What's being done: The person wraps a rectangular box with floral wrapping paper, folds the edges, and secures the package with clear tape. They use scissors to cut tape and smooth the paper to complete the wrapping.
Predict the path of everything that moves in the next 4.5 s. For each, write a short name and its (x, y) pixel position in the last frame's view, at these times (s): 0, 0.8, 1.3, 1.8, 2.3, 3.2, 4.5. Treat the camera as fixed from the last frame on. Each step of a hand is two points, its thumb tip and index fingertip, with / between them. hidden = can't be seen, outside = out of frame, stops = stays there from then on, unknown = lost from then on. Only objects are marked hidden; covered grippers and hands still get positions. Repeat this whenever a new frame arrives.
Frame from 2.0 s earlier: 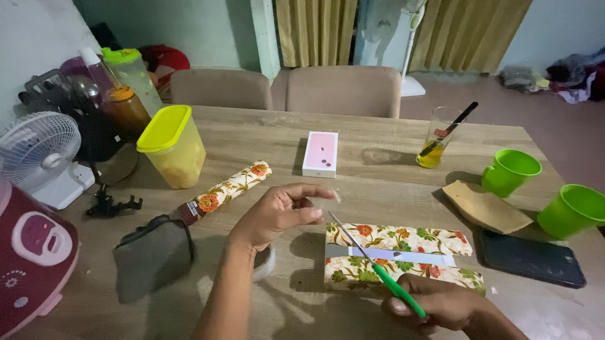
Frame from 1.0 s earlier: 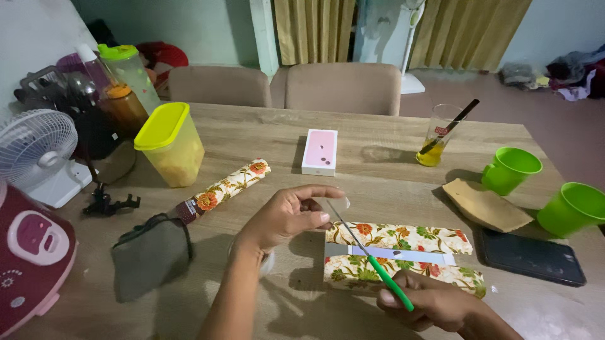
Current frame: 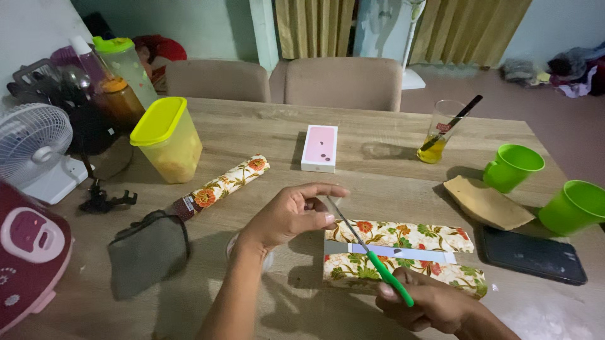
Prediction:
green-handled scissors: (371, 254) (370, 254) (370, 256) (368, 256) (364, 259) (367, 244) (423, 210)
piece of clear tape: (340, 204) (340, 209) (339, 210) (336, 213) (334, 210) (334, 197) (350, 221)
left hand: (332, 219)/(345, 197) (337, 228)/(350, 202) (338, 231)/(351, 203) (335, 233)/(350, 206) (322, 212)/(331, 220) (349, 210)/(333, 209) (346, 226)/(353, 222)
right hand: (383, 283)/(417, 300) (382, 281)/(415, 300) (382, 285)/(417, 303) (381, 283)/(416, 302) (376, 294)/(409, 309) (375, 281)/(398, 288) (394, 219)/(372, 238)

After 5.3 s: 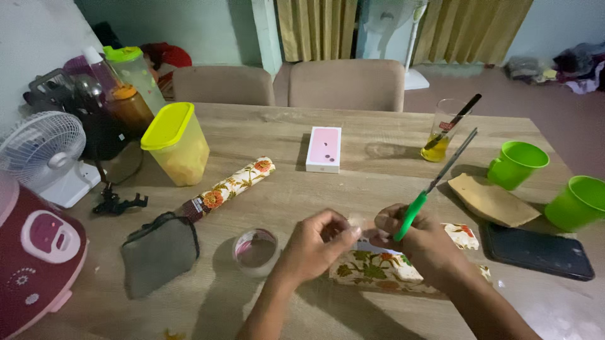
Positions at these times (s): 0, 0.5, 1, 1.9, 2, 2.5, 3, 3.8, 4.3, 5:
green-handled scissors: (423, 195) (393, 202) (394, 244) (371, 274) (372, 275) (375, 276) (383, 286) (386, 283) (384, 288) (383, 279)
piece of clear tape: (362, 224) (356, 237) (331, 207) (344, 208) (342, 212) (347, 214) (359, 226) (355, 211) (350, 210) (365, 224)
left hand: (358, 233)/(349, 237) (348, 230)/(352, 232) (326, 211)/(324, 201) (335, 211)/(339, 200) (334, 211)/(331, 194) (337, 214)/(328, 197) (347, 225)/(332, 203) (347, 224)/(346, 221) (337, 214)/(335, 209) (358, 227)/(354, 214)
right hand: (384, 218)/(381, 220) (369, 231)/(365, 231) (393, 264)/(395, 301) (374, 309)/(383, 284) (375, 310)/(385, 289) (374, 309)/(380, 284) (375, 322)/outside (381, 321)/outside (382, 325)/outside (381, 313)/(396, 331)

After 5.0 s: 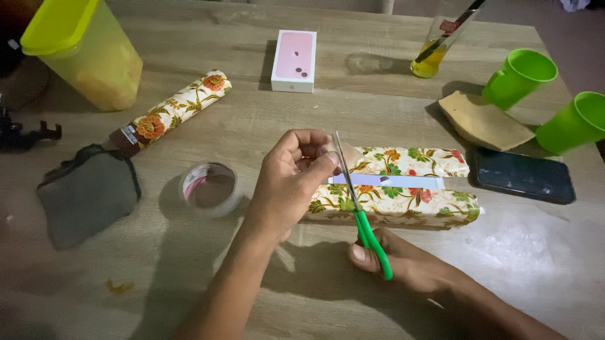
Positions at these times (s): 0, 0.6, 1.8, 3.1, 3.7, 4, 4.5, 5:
green-handled scissors: (359, 212) (358, 205) (361, 213) (363, 214) (359, 223) (356, 221) stops
piece of clear tape: (344, 154) (344, 156) (348, 161) (352, 167) (338, 152) (334, 148) (334, 147) (328, 144)
left hand: (335, 158)/(332, 142) (337, 155)/(328, 135) (338, 163)/(326, 131) (341, 164)/(330, 137) (328, 153)/(317, 127) (327, 151)/(315, 125) (322, 148)/(309, 122) (319, 146)/(305, 119)
right hand: (356, 249)/(369, 261) (353, 240)/(355, 241) (358, 251)/(373, 264) (359, 254)/(370, 266) (356, 269)/(375, 279) (353, 261)/(365, 267) (351, 263)/(365, 269) (344, 266)/(362, 271)

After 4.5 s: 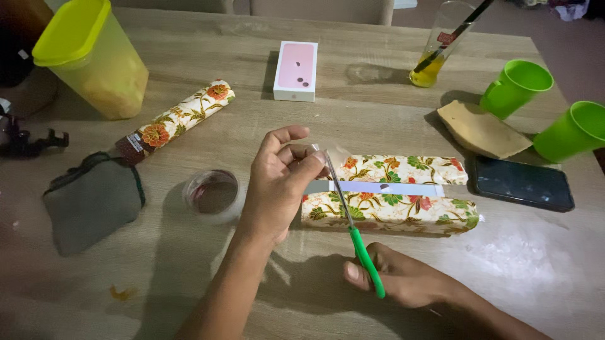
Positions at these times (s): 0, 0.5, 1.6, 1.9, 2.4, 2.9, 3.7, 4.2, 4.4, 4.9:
green-handled scissors: (353, 229) (352, 231) (360, 220) (362, 221) (361, 223) (362, 219) stops
piece of clear tape: (332, 156) (326, 153) (349, 164) (353, 167) (353, 174) (356, 180) stops
left hand: (321, 157)/(308, 132) (318, 155)/(305, 129) (335, 169)/(318, 136) (339, 172)/(322, 139) (340, 170)/(319, 132) (347, 179)/(325, 132) (348, 183)/(330, 138) (341, 171)/(336, 149) (344, 172)/(342, 159) (342, 170)/(343, 170)
right hand: (349, 270)/(364, 277) (343, 273)/(361, 280) (362, 254)/(370, 273) (363, 258)/(371, 274) (360, 260)/(371, 275) (361, 256)/(373, 273) (367, 255)/(372, 266) (367, 252)/(374, 270) (367, 255)/(371, 269) (365, 262)/(379, 274)

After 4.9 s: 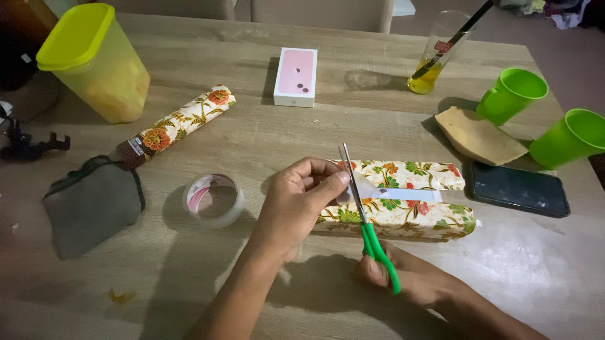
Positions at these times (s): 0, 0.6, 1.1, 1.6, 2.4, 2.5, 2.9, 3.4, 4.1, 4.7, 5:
green-handled scissors: (366, 225) (366, 226) (365, 226) (365, 227) (363, 219) (365, 214) (356, 216) (352, 216) (337, 219) (353, 206) (387, 179)
piece of clear tape: (357, 187) (356, 189) (354, 193) (358, 193) (349, 187) (344, 182) (338, 180) (332, 185) (316, 185) (328, 179) (369, 147)
left hand: (344, 176)/(345, 175) (343, 180)/(345, 179) (346, 183)/(350, 184) (345, 183)/(346, 184) (338, 175)/(333, 168) (331, 169)/(326, 162) (320, 157)/(325, 160) (323, 172)/(326, 178) (304, 179)/(313, 181) (315, 180)/(315, 185) (306, 171)/(304, 182)
right hand: (366, 267)/(379, 278) (367, 267)/(368, 275) (373, 265)/(368, 278) (367, 266)/(372, 280) (372, 246)/(376, 277) (381, 237)/(389, 275) (381, 242)/(383, 281) (384, 251)/(373, 282) (377, 251)/(368, 295) (400, 235)/(371, 280) (441, 209)/(409, 257)

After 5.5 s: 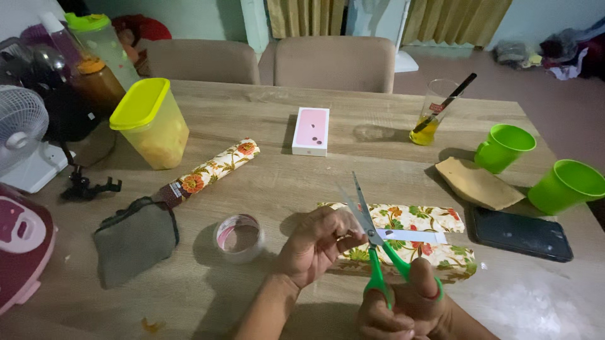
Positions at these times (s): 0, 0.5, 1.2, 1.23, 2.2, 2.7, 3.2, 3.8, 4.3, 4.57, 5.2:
green-handled scissors: (376, 244) (406, 219) (359, 218) (358, 218) (335, 226) (312, 214) (346, 192) (406, 171) (412, 173) stops
piece of clear tape: (351, 219) (365, 235) (388, 263) (387, 265) (369, 286) (343, 219) (368, 181) (366, 182) (375, 197) (388, 204) (382, 190)
left hand: (331, 218)/(338, 233) (309, 208)/(312, 215) (371, 261)/(368, 266) (371, 265)/(368, 268) (364, 284)/(364, 279) (333, 223)/(332, 230) (351, 188)/(356, 191) (354, 183)/(359, 188) (367, 190)/(373, 202) (379, 198)/(384, 208) (366, 196)/(365, 195)
right hand: (427, 263)/(414, 324) (412, 237)/(407, 298) (344, 253)/(337, 253) (345, 255)/(335, 255) (322, 281)/(319, 257) (324, 244)/(315, 256) (359, 215)/(362, 216) (411, 187)/(425, 183) (414, 167)/(400, 177) (402, 191)/(387, 192) (417, 188)/(408, 194)

